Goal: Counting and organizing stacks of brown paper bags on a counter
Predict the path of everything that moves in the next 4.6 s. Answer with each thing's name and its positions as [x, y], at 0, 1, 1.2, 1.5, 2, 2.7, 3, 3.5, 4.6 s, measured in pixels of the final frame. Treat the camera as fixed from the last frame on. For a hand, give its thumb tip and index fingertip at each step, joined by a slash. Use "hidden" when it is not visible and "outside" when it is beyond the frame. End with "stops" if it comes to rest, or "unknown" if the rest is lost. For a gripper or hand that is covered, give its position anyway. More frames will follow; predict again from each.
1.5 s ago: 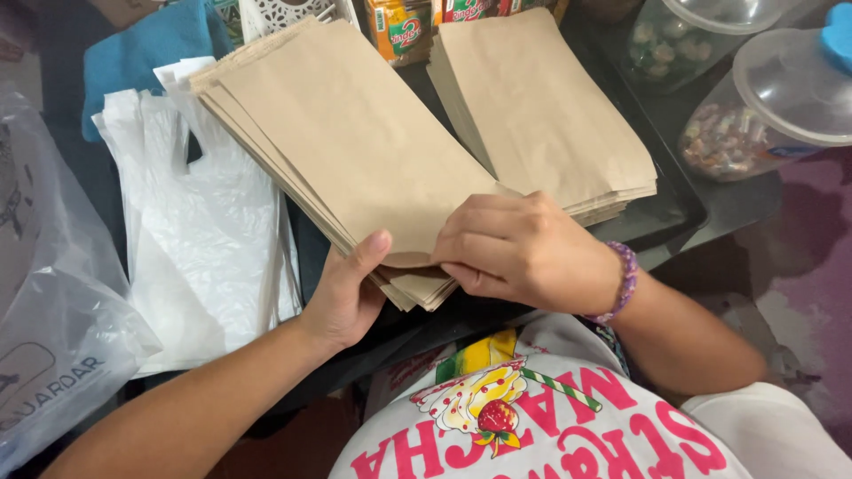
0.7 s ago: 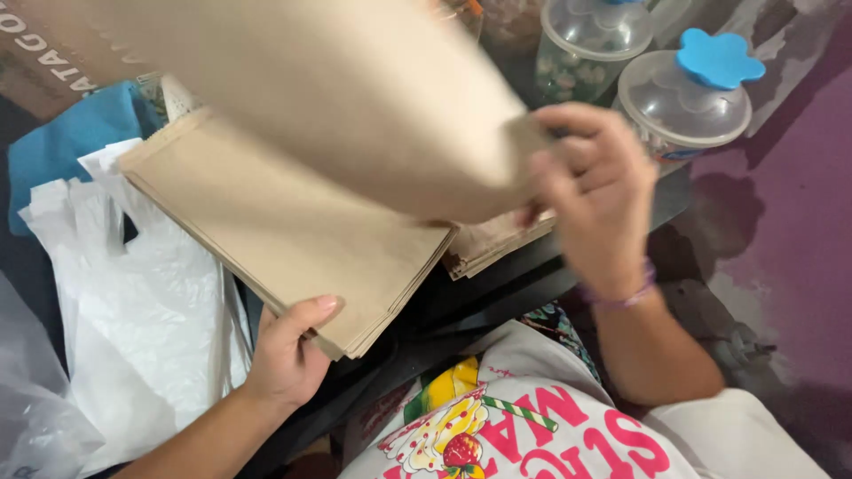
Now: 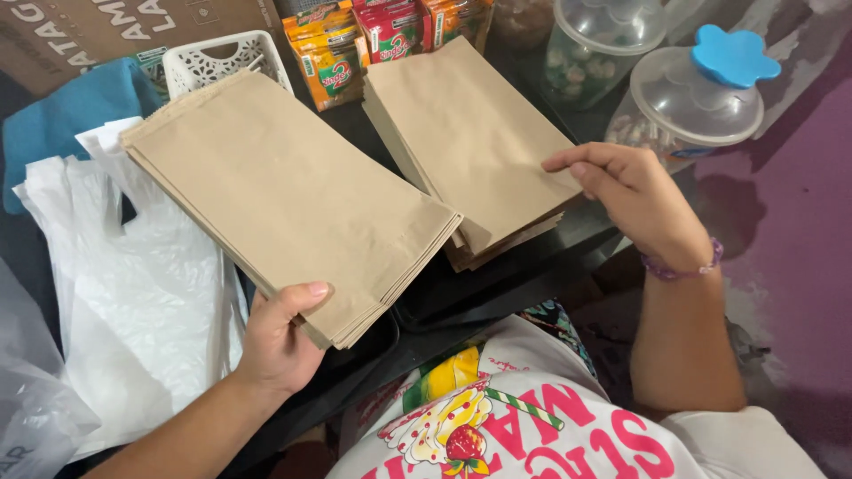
stack of brown paper bags: [286, 206] [278, 207] [277, 209] [274, 209] [291, 250] [287, 200] [286, 199] [272, 201] [288, 220]
brown paper bag: [289, 204] [284, 203] [283, 205] [281, 198] [273, 156] [478, 133] [466, 134] stops
brown paper bag: hidden hidden hidden hidden [305, 260] [287, 197] [288, 196] [274, 198] [316, 81]
left hand: [319, 289]/[316, 241] [331, 283]/[337, 245] [331, 285]/[337, 247] [310, 280]/[331, 238] [320, 281]/[317, 244] [300, 281]/[302, 253] [325, 300]/[306, 263] [314, 270]/[320, 240] [302, 271]/[303, 254]
right hand: [577, 167]/[548, 168] [361, 311]/[354, 299] [354, 317]/[347, 304] [355, 295]/[312, 289] [422, 206]/[375, 217] [556, 193]/[560, 175] [538, 188]/[546, 174] [345, 305]/[339, 293] [513, 146]/[487, 133]

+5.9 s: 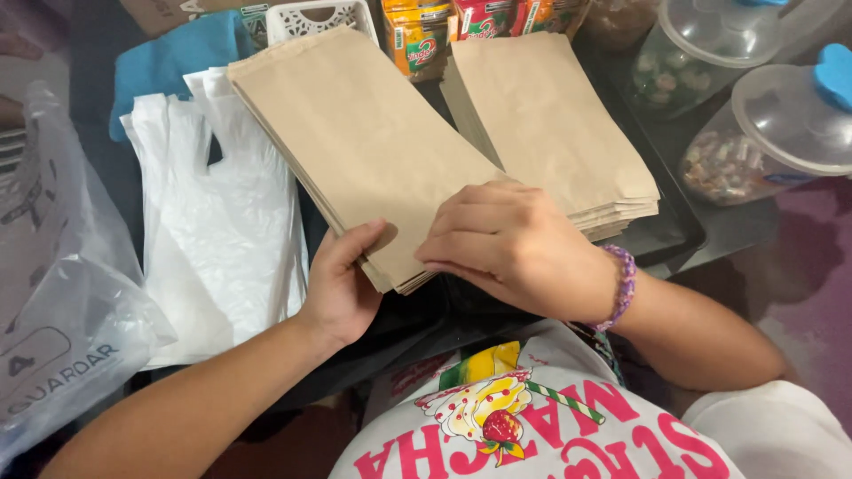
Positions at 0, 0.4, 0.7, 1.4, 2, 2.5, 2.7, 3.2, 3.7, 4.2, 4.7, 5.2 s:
stack of brown paper bags: [362, 157] [362, 156] [366, 157] [366, 157] [366, 158] [373, 156] [359, 154] [367, 153] [358, 199] [367, 152] [374, 151] [364, 152]
brown paper bag: [366, 153] [368, 149] [371, 148] [587, 104] [552, 122] [552, 122] [552, 122] [552, 122] [552, 122] hidden hidden hidden
brown paper bag: hidden hidden hidden [368, 155] [367, 157] [376, 153] [363, 151] [371, 147] [368, 103] [593, 100] [554, 120] [554, 120]
brown paper bag: hidden hidden hidden hidden hidden hidden hidden hidden [365, 206] [369, 150] [376, 149] [368, 148]
left hand: [382, 224]/[384, 207] [380, 224]/[386, 207] [383, 223]/[387, 212] [365, 238]/[366, 212] [361, 239]/[366, 199] [374, 228]/[382, 220] [369, 219]/[383, 205] [367, 209]/[371, 233] [367, 221]/[380, 218] [372, 240]/[355, 265] [369, 215]/[382, 209] [374, 213]/[376, 210]
right hand: [428, 269]/[422, 258] [417, 263]/[400, 248] [405, 259]/[374, 238] [708, 136]/[720, 138] [670, 178]/[660, 174] [587, 157]/[621, 146] [439, 234]/[448, 226] [404, 273]/[387, 253] [489, 190]/[436, 182] [695, 150]/[676, 138] [621, 167]/[631, 149] [423, 263]/[413, 252]

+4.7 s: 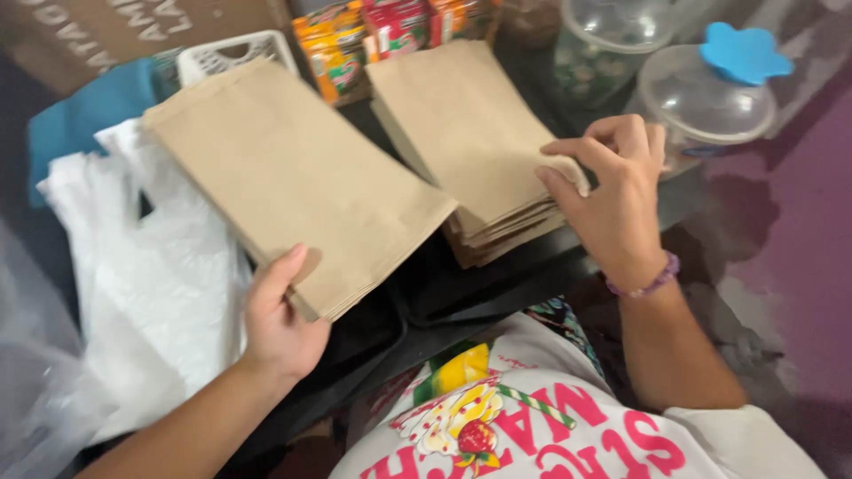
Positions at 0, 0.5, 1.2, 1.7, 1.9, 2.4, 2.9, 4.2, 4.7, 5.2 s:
brown paper bag: [298, 184] [293, 183] [290, 179] [279, 167] [279, 164] [413, 62] [508, 143] [469, 134] stops
left hand: [301, 250]/[314, 243] [306, 248]/[309, 244] [282, 240]/[333, 233] [255, 240]/[312, 210] [259, 239]/[315, 211] [302, 264]/[308, 277] [304, 268]/[308, 298] [349, 295]/[309, 257] [310, 255]/[314, 234] [311, 257]/[310, 239]
right hand: [541, 167]/[546, 150] [340, 299]/[336, 286] [347, 295]/[328, 277] [356, 271]/[330, 262] [360, 255]/[333, 261] [570, 125]/[566, 106] [614, 161]/[620, 154] [500, 196]/[515, 201] [342, 294]/[338, 282] [336, 288]/[334, 282]

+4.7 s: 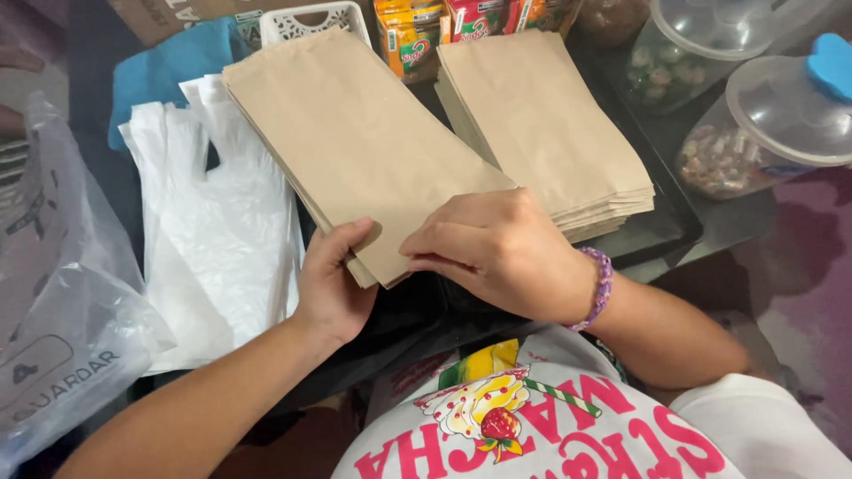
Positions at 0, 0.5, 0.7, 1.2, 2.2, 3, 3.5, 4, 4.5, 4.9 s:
brown paper bag: [362, 150] [361, 144] [361, 142] [367, 130] [544, 116] [544, 116] [544, 116] hidden hidden hidden
brown paper bag: hidden hidden hidden hidden [363, 148] [373, 134] [376, 133] [576, 47] [563, 114] [552, 108]
brown paper bag: hidden hidden hidden hidden hidden hidden hidden [368, 144] [392, 141] [375, 145]
left hand: [370, 224]/[375, 204] [371, 225]/[371, 208] [372, 227]/[370, 211] [325, 201]/[389, 183] [379, 267]/[353, 238] [368, 224]/[370, 203] [368, 226]/[365, 201] [381, 270]/[342, 233] [357, 227]/[370, 199] [387, 258]/[357, 230]
right hand: [411, 262]/[407, 249] [406, 254]/[404, 249] [408, 235]/[407, 244] [420, 226]/[403, 220] [608, 159]/[632, 147] [435, 220]/[432, 213] [420, 223]/[404, 214] [679, 115]/[728, 54] [647, 153]/[635, 150] [539, 182]/[545, 180]

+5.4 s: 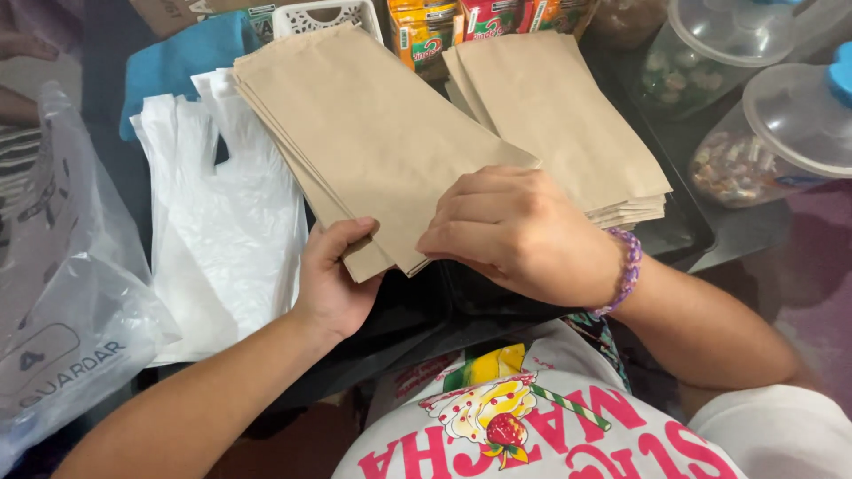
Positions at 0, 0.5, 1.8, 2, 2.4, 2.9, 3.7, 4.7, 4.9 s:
brown paper bag: [386, 141] [390, 136] [582, 133] [578, 132] [575, 122] [576, 119] [576, 119] hidden hidden
brown paper bag: hidden hidden [372, 143] [374, 143] [372, 142] [380, 142] [390, 140] [605, 104] [577, 123]
left hand: [372, 224]/[371, 196] [373, 221]/[362, 218] [358, 224]/[364, 207] [361, 223]/[365, 203] [360, 222]/[364, 210] [369, 223]/[371, 197] stops
right hand: [438, 259]/[425, 247] [425, 251]/[402, 243] [712, 166]/[716, 161] [687, 182]/[708, 162] [640, 187]/[673, 173] [489, 246]/[485, 225] [445, 248]/[433, 241] [701, 180]/[687, 169] [681, 186]/[666, 178]

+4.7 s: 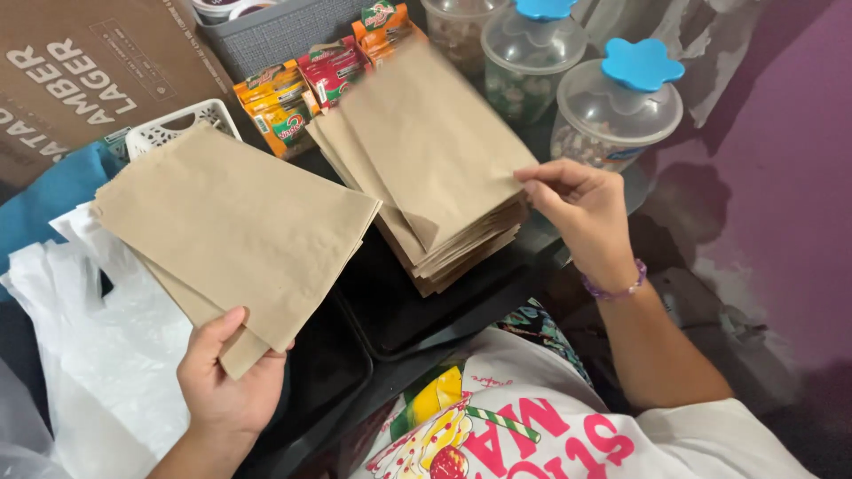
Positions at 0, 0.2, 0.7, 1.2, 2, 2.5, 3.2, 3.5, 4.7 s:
stack of brown paper bags: [237, 239] [236, 242] [243, 237] [232, 242] [245, 242] [234, 239] [229, 242] [227, 240] [217, 246]
brown paper bag: [437, 140] [425, 160] [407, 161] [407, 161] [407, 161] hidden hidden hidden hidden
brown paper bag: [242, 232] [241, 233] [252, 229] [234, 233] [262, 114] [440, 153] [422, 160] stops
brown paper bag: hidden hidden hidden hidden [250, 237] [239, 229] [235, 231] [232, 229] [212, 228]
left hand: [241, 312]/[243, 295] [241, 313]/[241, 293] [296, 325]/[253, 307] [248, 306]/[249, 287] [256, 312]/[242, 277] [237, 309]/[225, 262] [232, 313]/[221, 276] [231, 314]/[226, 284] [249, 304]/[259, 278]
right hand: [531, 183]/[518, 177] [524, 190]/[511, 186] [430, 217]/[434, 220] [277, 338]/[282, 320] [438, 96]/[451, 79] [531, 178]/[516, 172] [474, 59]/[438, 107] [454, 54]/[418, 114] [262, 302]/[275, 293]

